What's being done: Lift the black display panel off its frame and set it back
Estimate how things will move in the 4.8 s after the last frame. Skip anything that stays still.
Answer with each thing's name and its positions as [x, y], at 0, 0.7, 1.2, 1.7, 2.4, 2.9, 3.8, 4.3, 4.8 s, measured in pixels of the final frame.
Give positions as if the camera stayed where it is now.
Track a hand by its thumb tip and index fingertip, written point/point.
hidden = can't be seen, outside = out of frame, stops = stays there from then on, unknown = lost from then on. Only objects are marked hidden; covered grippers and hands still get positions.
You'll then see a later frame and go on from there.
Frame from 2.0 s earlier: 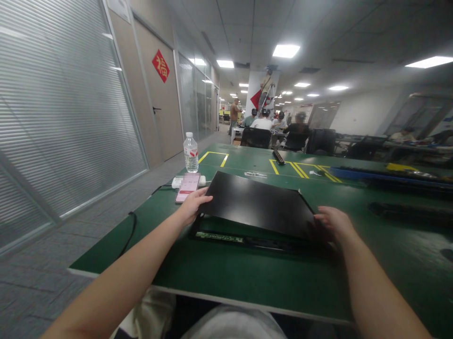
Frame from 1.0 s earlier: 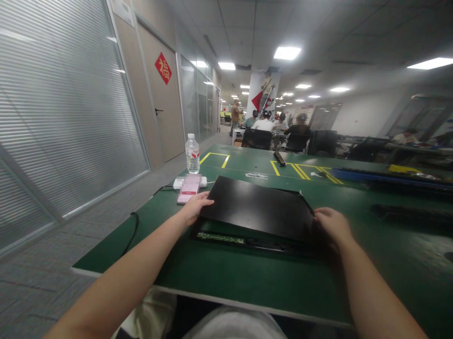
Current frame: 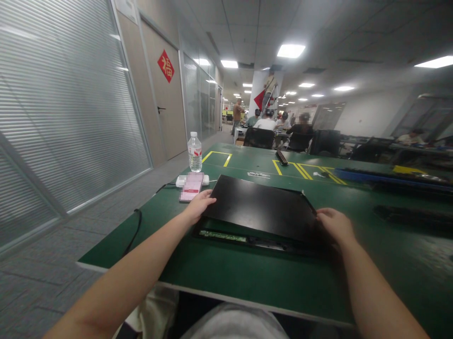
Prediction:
left hand: [219, 201]/[219, 192] [220, 202]/[219, 192] [220, 201]/[219, 193] [219, 201]/[218, 191] [218, 197]/[217, 190] [217, 205]/[215, 199] [212, 204]/[215, 206] stops

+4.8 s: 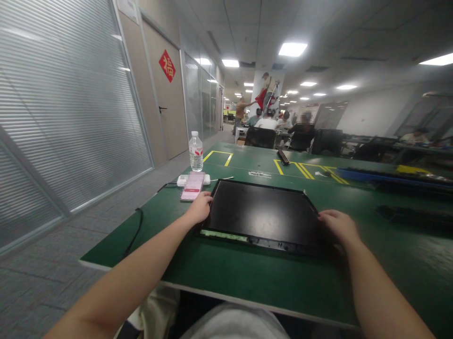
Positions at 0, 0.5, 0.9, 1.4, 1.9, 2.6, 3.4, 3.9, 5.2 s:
left hand: [210, 204]/[216, 203] [211, 204]/[217, 200] [217, 223]/[225, 208] [214, 231]/[226, 211] [215, 229]/[229, 212] [213, 205]/[215, 205] [208, 206]/[217, 201] [208, 206]/[217, 196] [220, 204]/[218, 192]
right hand: [322, 217]/[320, 216] [322, 217]/[319, 216] [320, 215]/[317, 214] [309, 219]/[302, 214] [310, 219]/[303, 215] [321, 221]/[316, 218] [321, 224]/[315, 218] stops

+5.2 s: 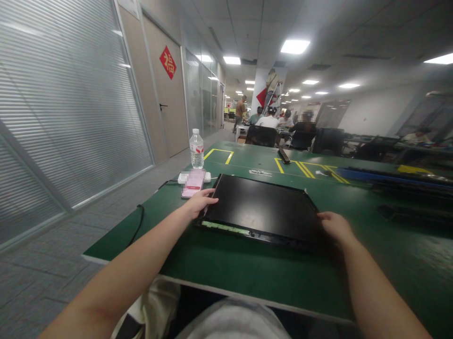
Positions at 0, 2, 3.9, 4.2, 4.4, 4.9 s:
black display panel: [262, 205] [275, 192] [348, 205] [343, 207] [340, 208] [336, 203]
left hand: [220, 201]/[218, 189] [216, 189]/[219, 177] [223, 210]/[225, 204] stops
right hand: [323, 223]/[316, 216] [334, 201]/[330, 201] [359, 214]/[371, 213] unknown

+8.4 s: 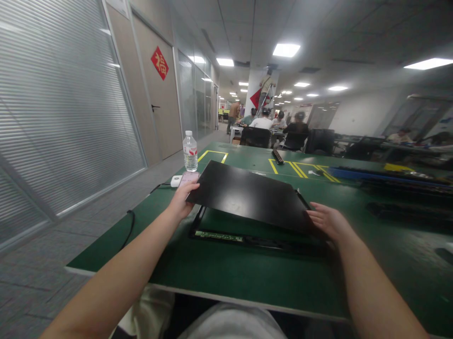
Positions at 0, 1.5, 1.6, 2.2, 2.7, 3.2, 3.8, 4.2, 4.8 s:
black display panel: [246, 194] [252, 201] [252, 201] [253, 202] [253, 203] stops
left hand: [201, 186]/[204, 178] [207, 198]/[207, 191] [207, 196]/[206, 189] [212, 197]/[207, 191] [214, 199]/[208, 193] [215, 200]/[209, 194] [215, 202]/[210, 195] stops
right hand: [313, 210]/[309, 204] [318, 207]/[314, 205] [318, 206]/[313, 205] [318, 208]/[314, 207] [319, 208]/[316, 208] [318, 209]/[316, 210] stops

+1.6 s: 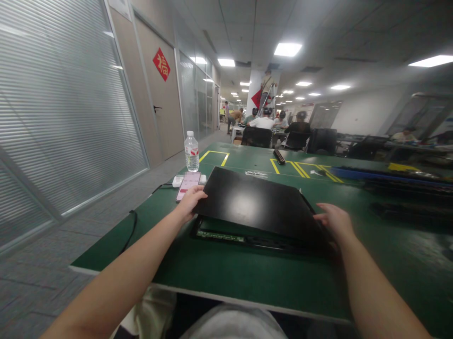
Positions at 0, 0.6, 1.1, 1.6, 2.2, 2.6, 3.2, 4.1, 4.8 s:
left hand: [209, 196]/[207, 189] [213, 197]/[208, 190] [215, 199]/[210, 193] [217, 199]/[210, 194] [216, 202]/[211, 195] stops

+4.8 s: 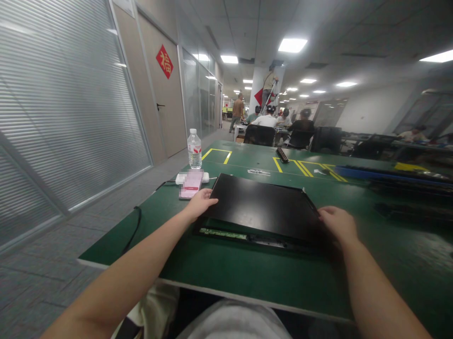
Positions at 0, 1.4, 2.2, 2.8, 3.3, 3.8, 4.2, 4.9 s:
left hand: [221, 201]/[217, 193] [220, 198]/[218, 194] [219, 207]/[215, 202] [220, 209]/[213, 204] [221, 217]/[220, 202] [216, 229]/[226, 211] [216, 229]/[228, 212] [218, 226]/[226, 210]
right hand: [321, 212]/[318, 213] [322, 213]/[318, 213] [321, 212]/[318, 212] [321, 212]/[318, 212] [322, 213]/[318, 213] [319, 213]/[314, 210] [314, 216]/[307, 212] [315, 214]/[308, 211]

